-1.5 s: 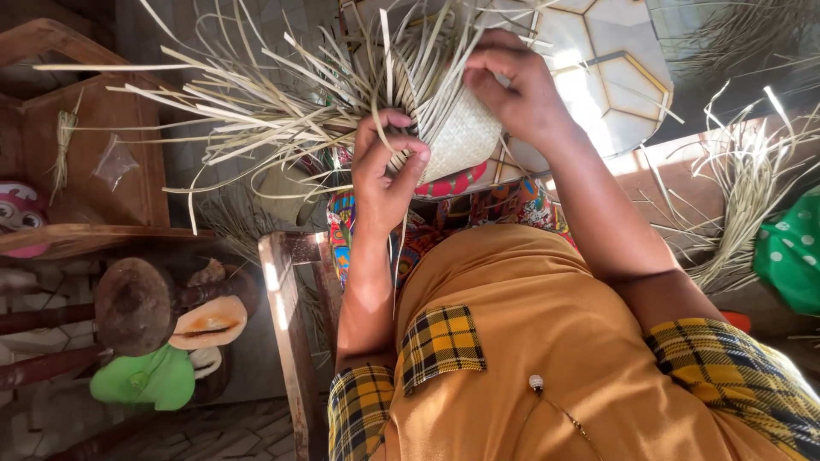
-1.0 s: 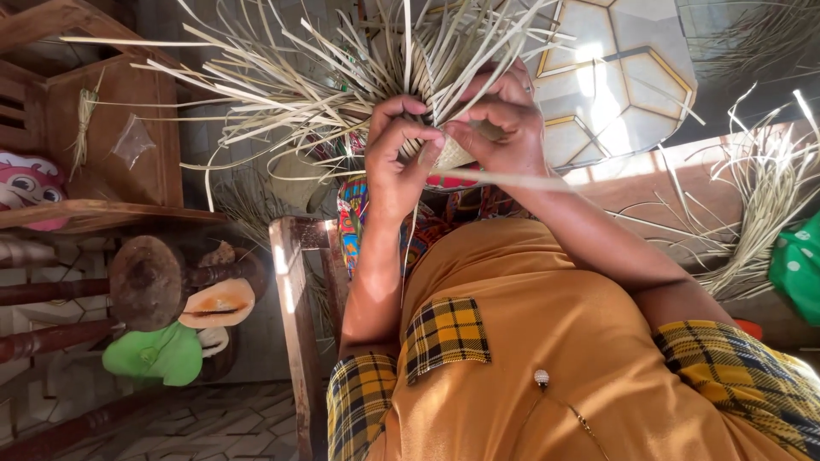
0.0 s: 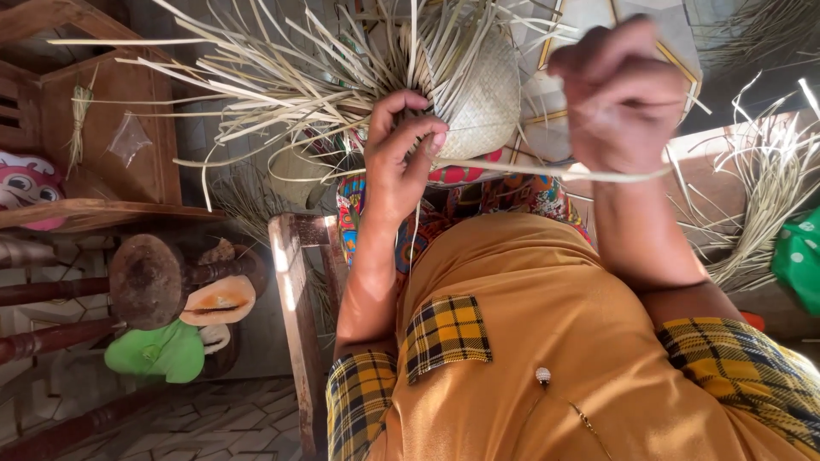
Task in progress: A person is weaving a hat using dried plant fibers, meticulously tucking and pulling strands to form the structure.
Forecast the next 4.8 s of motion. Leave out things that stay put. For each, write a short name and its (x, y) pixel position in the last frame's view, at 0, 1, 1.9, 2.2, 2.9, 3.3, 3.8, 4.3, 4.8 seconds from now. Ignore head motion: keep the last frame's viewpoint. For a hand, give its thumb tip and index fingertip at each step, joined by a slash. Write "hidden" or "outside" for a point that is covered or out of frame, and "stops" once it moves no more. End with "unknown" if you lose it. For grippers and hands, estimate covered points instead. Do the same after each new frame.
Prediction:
right hand: (579, 105)/(588, 101) (456, 60)/(467, 71) (514, 48)/(513, 50) (535, 29)/outside (504, 65)/(497, 58) (487, 84)/(482, 65) (470, 93)/(466, 83) (474, 97)/(461, 87) (455, 104)/(471, 104)

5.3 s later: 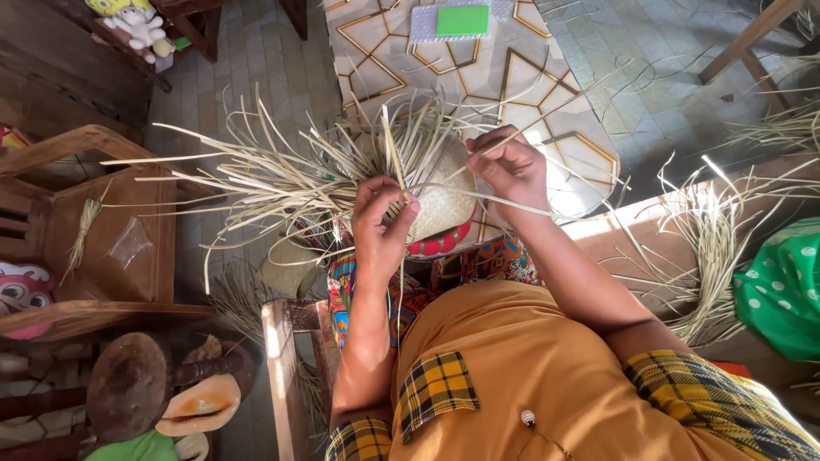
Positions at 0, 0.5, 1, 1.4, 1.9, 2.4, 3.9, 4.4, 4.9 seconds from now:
right hand: (466, 158)/(473, 163) (435, 205)/(422, 192) (426, 190)/(427, 203) (407, 161)/(417, 163) (412, 168)/(416, 158) (430, 166)/(435, 173) (414, 189)/(416, 188) (474, 131)/(481, 128) (422, 200)/(424, 163)

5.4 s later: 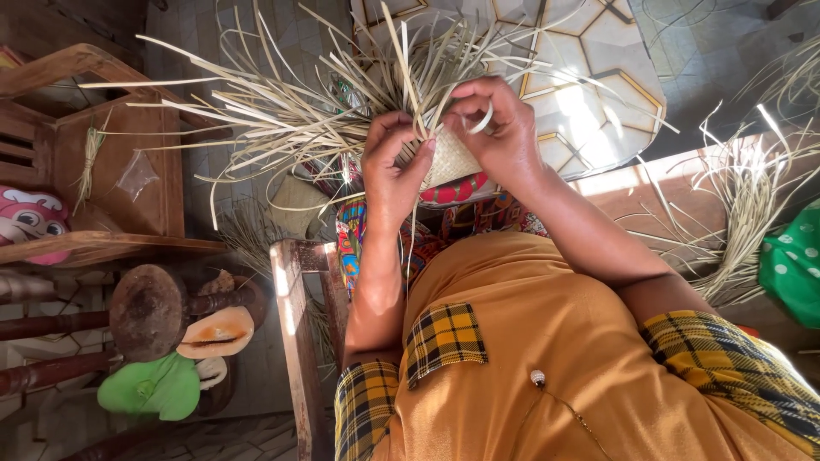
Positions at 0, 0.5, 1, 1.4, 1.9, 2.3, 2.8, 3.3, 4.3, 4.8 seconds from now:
left hand: (430, 141)/(427, 131) (425, 136)/(431, 131) (425, 138)/(427, 136) (423, 138)/(426, 136) (423, 138)/(421, 122) (430, 132)/(424, 120) (429, 132)/(427, 124) (428, 131)/(426, 124) (424, 128)/(431, 127) (426, 129)/(415, 110)
right hand: (447, 114)/(457, 93) (660, 105)/(784, 4) (438, 135)/(437, 126) (425, 83)/(432, 101) (439, 104)/(442, 103) (474, 66)/(497, 81) (468, 71)/(460, 65) (440, 87)/(453, 95) (441, 98)/(458, 110) (403, 101)/(409, 87)

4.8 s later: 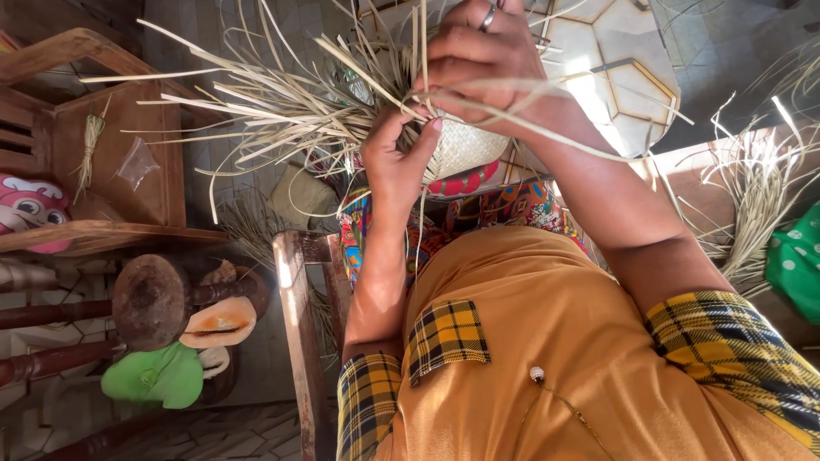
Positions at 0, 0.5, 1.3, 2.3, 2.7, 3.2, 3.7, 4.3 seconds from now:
left hand: (435, 123)/(425, 103) (434, 120)/(430, 107) (439, 114)/(430, 119) (435, 110)/(439, 106) (433, 110)/(437, 106) (434, 115)/(436, 110) (434, 110)/(427, 108) (434, 110)/(426, 91)
right hand: (415, 94)/(421, 78) (461, 92)/(461, 82) (460, 79)/(457, 74) (447, 111)/(454, 102) (458, 120)/(453, 109) (441, 68)/(448, 72) (460, 88)/(463, 73) (494, 61)/(525, 73)

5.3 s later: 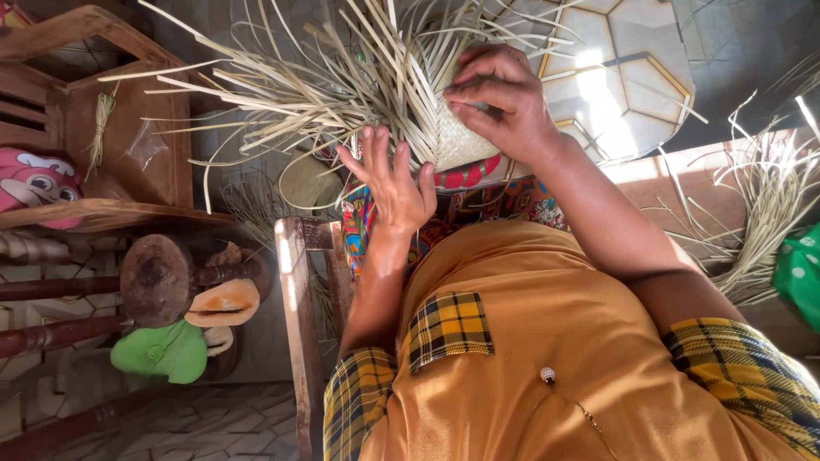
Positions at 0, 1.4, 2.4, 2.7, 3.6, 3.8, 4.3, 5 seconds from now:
partly woven straw hat: (446, 108) (425, 103) (425, 104) (421, 108) (426, 107) (423, 109) (414, 113) (408, 117)
left hand: (428, 163)/(406, 145) (399, 95)/(402, 90) (422, 103)/(438, 109) (424, 107)/(431, 108) (425, 124)/(406, 103) (419, 143)/(406, 121) (390, 124)/(397, 93) (394, 114)/(394, 109)
right hand: (448, 104)/(446, 95) (433, 99)/(435, 94) (429, 110)/(442, 101) (436, 108)/(434, 96) (439, 93)/(435, 82) (440, 93)/(434, 81) (441, 98)/(435, 82) (434, 99)/(430, 86)

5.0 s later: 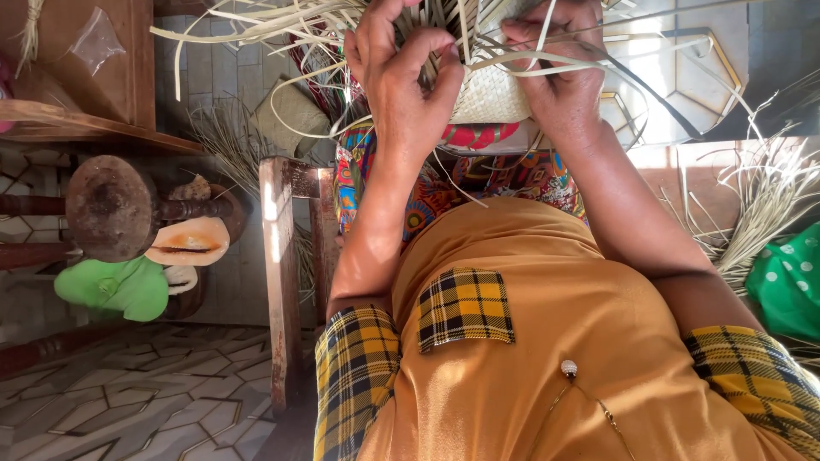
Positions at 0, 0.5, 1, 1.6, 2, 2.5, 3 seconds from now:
partly woven straw hat: (466, 61) (483, 54) (492, 49) (495, 56) stops
left hand: (446, 55)/(450, 48) (485, 83)/(437, 32) (486, 38)/(477, 21) (492, 18)/(493, 0) (484, 62)/outside (476, 9)/outside unknown
right hand: (509, 42)/(505, 24) (516, 40)/(511, 24) (517, 36)/(515, 24) stops

